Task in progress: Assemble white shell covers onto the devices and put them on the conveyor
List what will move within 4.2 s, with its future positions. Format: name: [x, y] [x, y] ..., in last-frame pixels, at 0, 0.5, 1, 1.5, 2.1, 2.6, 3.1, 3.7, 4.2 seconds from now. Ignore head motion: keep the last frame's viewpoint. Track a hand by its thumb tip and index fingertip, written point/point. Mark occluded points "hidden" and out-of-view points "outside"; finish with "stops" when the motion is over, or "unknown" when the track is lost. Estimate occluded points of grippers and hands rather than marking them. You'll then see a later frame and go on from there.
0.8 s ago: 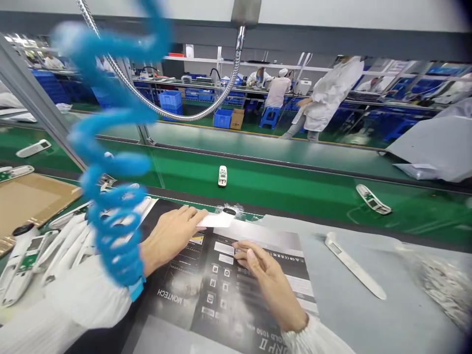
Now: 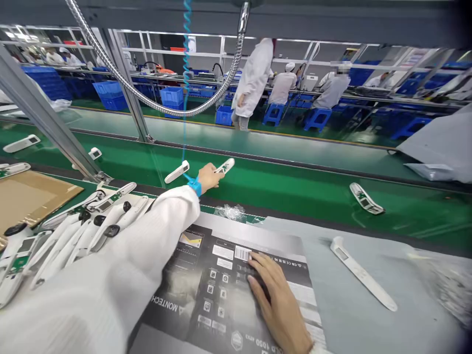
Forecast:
white handheld device: [223, 167] [208, 237] [152, 271] [167, 304] [203, 286] [182, 269] [186, 278] [160, 245] [177, 167]
white handheld device: [366, 199] [366, 199] [366, 199] [366, 199] [366, 199] [366, 199] [366, 199] [366, 199] [279, 184]
white shell cover: [363, 273] [363, 273] [363, 273] [343, 253] [254, 260] [194, 270] [199, 276] [172, 242] [180, 167]
left hand: [224, 175]/[219, 172] [222, 242]/[225, 210] [192, 247]/[194, 237] [192, 273]/[195, 271] [213, 275]/[216, 253] [198, 277]/[200, 254] [205, 293]/[207, 277] [198, 237]/[196, 228] [188, 184]/[186, 179]
right hand: [253, 279]/[249, 259] [225, 233]/[217, 233] [237, 212]/[236, 215] [344, 258]/[343, 253] [264, 251]/[266, 225] [205, 264]/[214, 237] unknown

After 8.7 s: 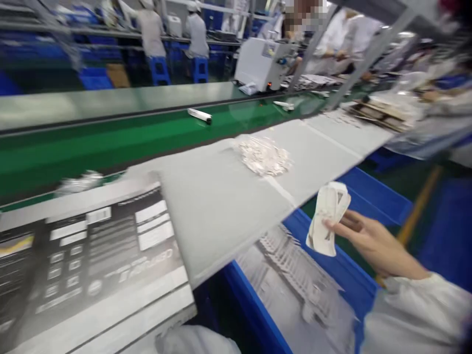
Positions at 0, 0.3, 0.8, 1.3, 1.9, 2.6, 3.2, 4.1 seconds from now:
stack of white shell covers: [328, 217] [192, 156] [150, 173] [151, 180] [156, 179] stops
white shell cover: hidden hidden hidden hidden [151, 195] outside outside outside
right hand: [319, 221]/[315, 210] [208, 169]/[206, 151] [183, 189]/[181, 171] [190, 191]/[182, 170] [210, 181]/[216, 177] [62, 247]/[84, 236] [86, 254]/[110, 245] [50, 221]/[30, 253]

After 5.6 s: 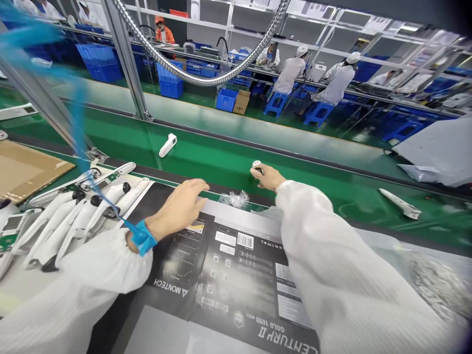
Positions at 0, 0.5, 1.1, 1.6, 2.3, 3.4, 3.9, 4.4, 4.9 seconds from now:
white handheld device: [257, 168] [231, 253] [202, 235] [219, 263] [261, 330] outside outside outside [410, 216]
left hand: [205, 198]/[209, 188] [235, 261]/[228, 271] [213, 238]/[209, 243] [225, 271]/[227, 270] [255, 309]/[251, 341] [271, 352]/[251, 346] unknown
right hand: [250, 170]/[250, 172] [250, 245]/[249, 237] [243, 204]/[242, 209] [235, 268]/[234, 226] [256, 320]/[261, 267] unknown

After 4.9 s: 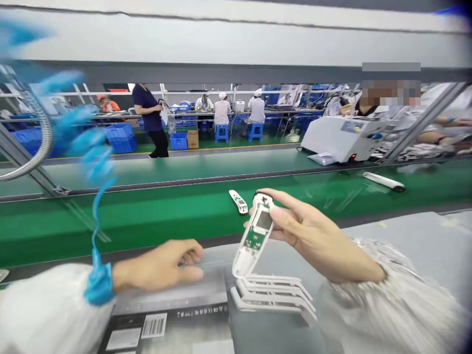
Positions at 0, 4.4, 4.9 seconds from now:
white handheld device: [254, 236] [242, 283] outside
white handheld device: [238, 202] outside outside
left hand: [205, 276]/[204, 263] outside unknown
right hand: [270, 207]/[257, 193] [238, 309]/[240, 285] outside

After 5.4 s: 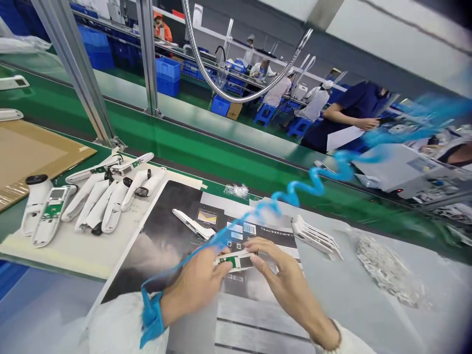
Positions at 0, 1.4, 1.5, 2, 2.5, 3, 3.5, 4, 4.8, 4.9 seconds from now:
white handheld device: [235, 262] [239, 244] [239, 246] [237, 242] [241, 249] [241, 251] [245, 253] [244, 253] hidden hidden
white handheld device: [194, 225] [194, 225] [194, 225] [194, 225] [194, 225] [194, 225] [194, 225] [194, 225] [194, 225] [187, 206]
white shell cover: hidden [314, 244] [315, 242] [309, 244] [328, 279] [246, 259] [248, 258] [244, 256] hidden hidden
left hand: [228, 264]/[232, 261] [251, 246]/[242, 249] [251, 249]/[242, 251] [249, 253]/[241, 243] [256, 262]/[245, 249] [240, 259]/[240, 245] [250, 264]/[247, 246] [250, 260]/[241, 239] unknown
right hand: [251, 260]/[246, 249] [318, 247]/[313, 246] [319, 246]/[315, 241] [305, 245]/[306, 245] [314, 263]/[307, 247] [254, 251]/[249, 233] [262, 247]/[252, 236] [258, 242]/[244, 242] [199, 221]/[198, 208] [196, 219]/[194, 208]

